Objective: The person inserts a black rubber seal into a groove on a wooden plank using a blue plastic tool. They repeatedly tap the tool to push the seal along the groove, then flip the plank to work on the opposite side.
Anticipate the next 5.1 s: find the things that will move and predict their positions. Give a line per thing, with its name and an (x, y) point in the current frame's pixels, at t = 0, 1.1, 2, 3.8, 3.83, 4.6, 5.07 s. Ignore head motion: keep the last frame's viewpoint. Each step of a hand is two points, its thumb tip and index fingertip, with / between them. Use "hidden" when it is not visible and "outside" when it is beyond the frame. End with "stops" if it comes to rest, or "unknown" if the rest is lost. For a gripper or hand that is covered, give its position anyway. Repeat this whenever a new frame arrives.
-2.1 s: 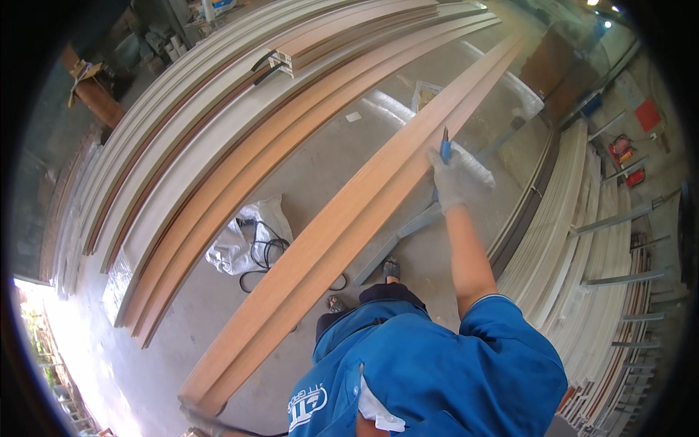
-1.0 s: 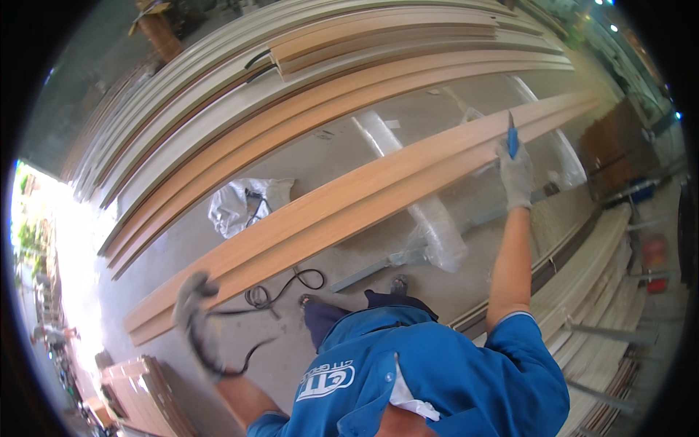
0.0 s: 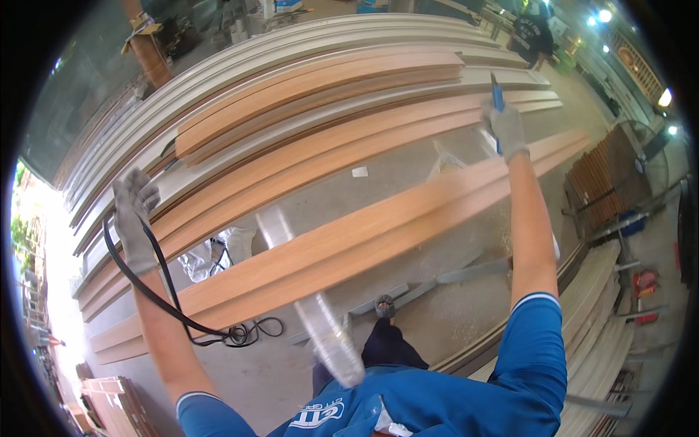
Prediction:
blue utility knife tool: (498, 103) (547, 109) (564, 200) (595, 191) (592, 194) (579, 198) (580, 207)
black rubber seal strip: (147, 290) (171, 266) outside (181, 399) (181, 399) (172, 385) (165, 357)
long grooved wooden plank: (355, 243) (355, 243) (355, 243) (357, 336) (356, 337) (344, 332) (370, 315)
short wooden plank: (311, 85) (332, 146) (425, 266) (418, 283) stops
left hand: (121, 187)/(140, 177) (141, 275)/(147, 260) outside/(161, 435) (212, 407)/(204, 399) (214, 408)/(206, 400) (208, 398)/(200, 387) (209, 391)/(192, 388)
right hand: (480, 102)/(480, 108) (543, 96)/(538, 89) (553, 189)/(550, 188) (588, 179)/(584, 179) (587, 182)/(583, 182) (578, 191)/(580, 182) (581, 188)/(571, 191)

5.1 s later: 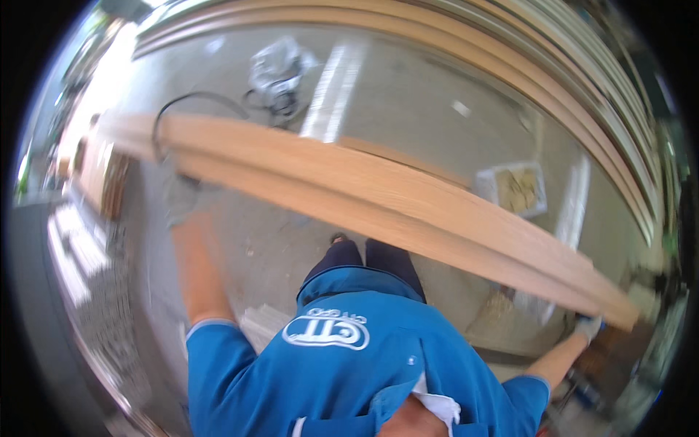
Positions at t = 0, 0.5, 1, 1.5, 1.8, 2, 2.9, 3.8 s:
blue utility knife tool: (588, 320) (544, 320) (544, 293) (546, 316) (545, 320) (547, 319) (532, 292) (563, 276)
black rubber seal strip: (173, 104) (214, 63) (282, 100) (154, 118) (449, 183) (513, 211) (301, 150) (206, 141)
long grooved wooden plank: (366, 194) (474, 238) (469, 223) (434, 245) (456, 265) (470, 267) (353, 212) (327, 187)
left hand: (183, 153)/(172, 144) (229, 93)/(232, 83) (282, 117)/(271, 122) (136, 67)/(175, 35) (505, 191)/(496, 191) (523, 232)/(513, 218) (284, 193)/(313, 140) (189, 154)/(194, 149)
right hand: (603, 308)/(594, 300) (559, 311)/(558, 304) (550, 284)/(557, 284) (539, 296)/(557, 306) (534, 302)/(552, 307) (532, 299)/(549, 306) (515, 290)/(545, 265) (552, 270)/(565, 253)

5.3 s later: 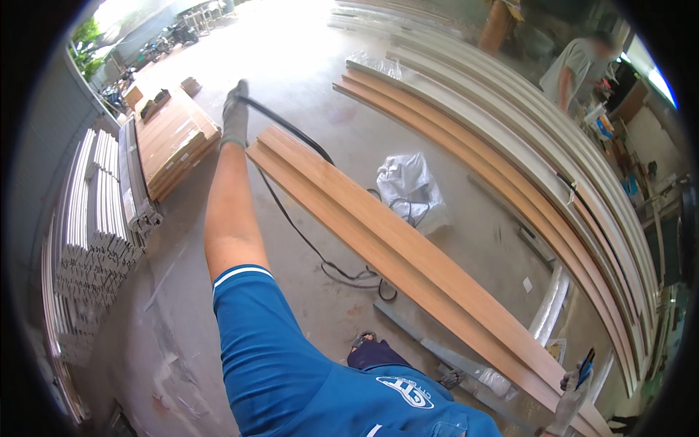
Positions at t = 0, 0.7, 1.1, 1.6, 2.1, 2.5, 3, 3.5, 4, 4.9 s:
blue utility knife tool: (583, 373) (535, 370) outside outside outside outside outside outside hidden hidden
black rubber seal strip: (278, 119) (541, 255) (618, 338) hidden (575, 429) (582, 395) (574, 428) (602, 435) outside outside
long grooved wooden plank: (437, 273) (594, 426) stops
left hand: (247, 82)/(245, 85) (525, 245)/(530, 243) (629, 320)/(619, 319) unknown
right hand: (577, 369)/(580, 362) (538, 373)/(534, 352) outside/(479, 429) outside outside outside outside outside/(597, 433) outside unknown

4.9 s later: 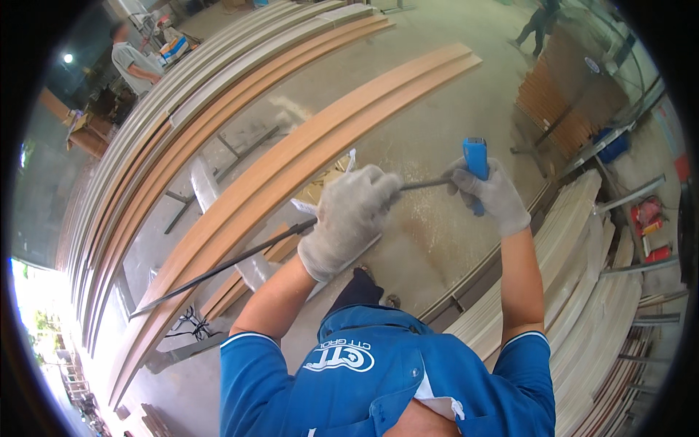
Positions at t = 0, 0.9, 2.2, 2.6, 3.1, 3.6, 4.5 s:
blue utility knife tool: (476, 164) (498, 56) (488, 55) (484, 54) (480, 59) (496, 81) (485, 61)
black rubber seal strip: (300, 227) (398, 105) (389, 89) (390, 91) (387, 95) (419, 83) (411, 91)
left hand: (394, 197)/(397, 185) (471, 70)/(467, 70) (467, 65)/(458, 57) (467, 65)/(456, 57) (463, 63)/(457, 60) (410, 91)/(410, 79) (405, 104)/(399, 102)
right hand: (450, 175)/(448, 176) (486, 60)/(486, 60) (474, 57)/(474, 56) (472, 55)/(471, 54) (468, 55)/(466, 57) (494, 73)/(489, 75) (487, 63)/(490, 59)

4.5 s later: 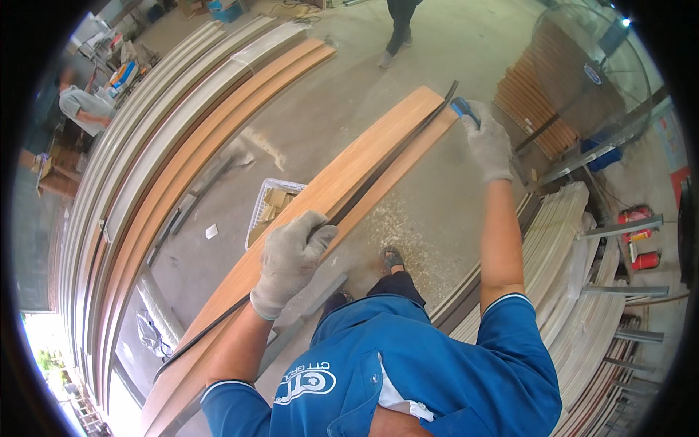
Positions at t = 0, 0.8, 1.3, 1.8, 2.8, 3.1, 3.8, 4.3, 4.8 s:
blue utility knife tool: (463, 110) (462, 113) (456, 112) (382, 179) (399, 161) (347, 210) (383, 182) (326, 236) (217, 352)
black rubber seal strip: (344, 211) (322, 234) (320, 240) (320, 240) (318, 238) (226, 326) (207, 360) (210, 367) (184, 373)
left hand: (334, 241)/(327, 231) (310, 262)/(303, 263) (306, 264)/(297, 263) (312, 261)/(301, 263) (314, 254)/(303, 256) (283, 291)/(276, 283) (197, 378)/(196, 374) (204, 379)/(200, 375) (209, 370)/(208, 362)
right hand: (466, 115)/(471, 105) (463, 115)/(469, 107) (456, 112)/(463, 105) (391, 189)/(396, 169) (403, 171)/(411, 161) (350, 217)/(359, 200) (379, 185)/(392, 175) (324, 242)/(341, 231) (224, 363)/(228, 354)

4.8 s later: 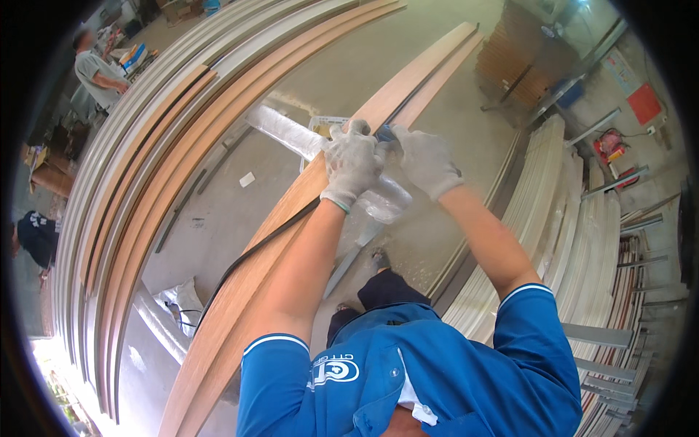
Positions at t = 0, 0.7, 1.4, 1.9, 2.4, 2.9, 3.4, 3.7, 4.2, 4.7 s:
blue utility knife tool: (388, 134) (421, 108) (354, 183) (289, 274) (296, 272) (295, 271) (300, 267) (302, 266) (298, 268) (312, 249)
black rubber seal strip: (311, 206) (306, 232) (276, 287) (247, 315) (234, 358) (211, 360) (220, 381) (226, 368) (224, 373) (222, 364)
left hand: (385, 146)/(374, 151) (247, 333)/(242, 333) (261, 319)/(254, 318) (234, 340)/(234, 333) (200, 435)/(199, 432) (185, 408)/(180, 410) (204, 424)/(198, 428) (203, 421)/(200, 412) (201, 426)/(200, 421) (204, 413)/(198, 409)
right hand: (399, 140)/(401, 134) (422, 111)/(424, 104) (356, 189)/(365, 180) (294, 280)/(296, 265) (302, 279)/(299, 262) (297, 277)/(300, 262) (302, 276)/(306, 258) (304, 273)/(304, 255) (302, 276)/(302, 259) (310, 257)/(321, 237)

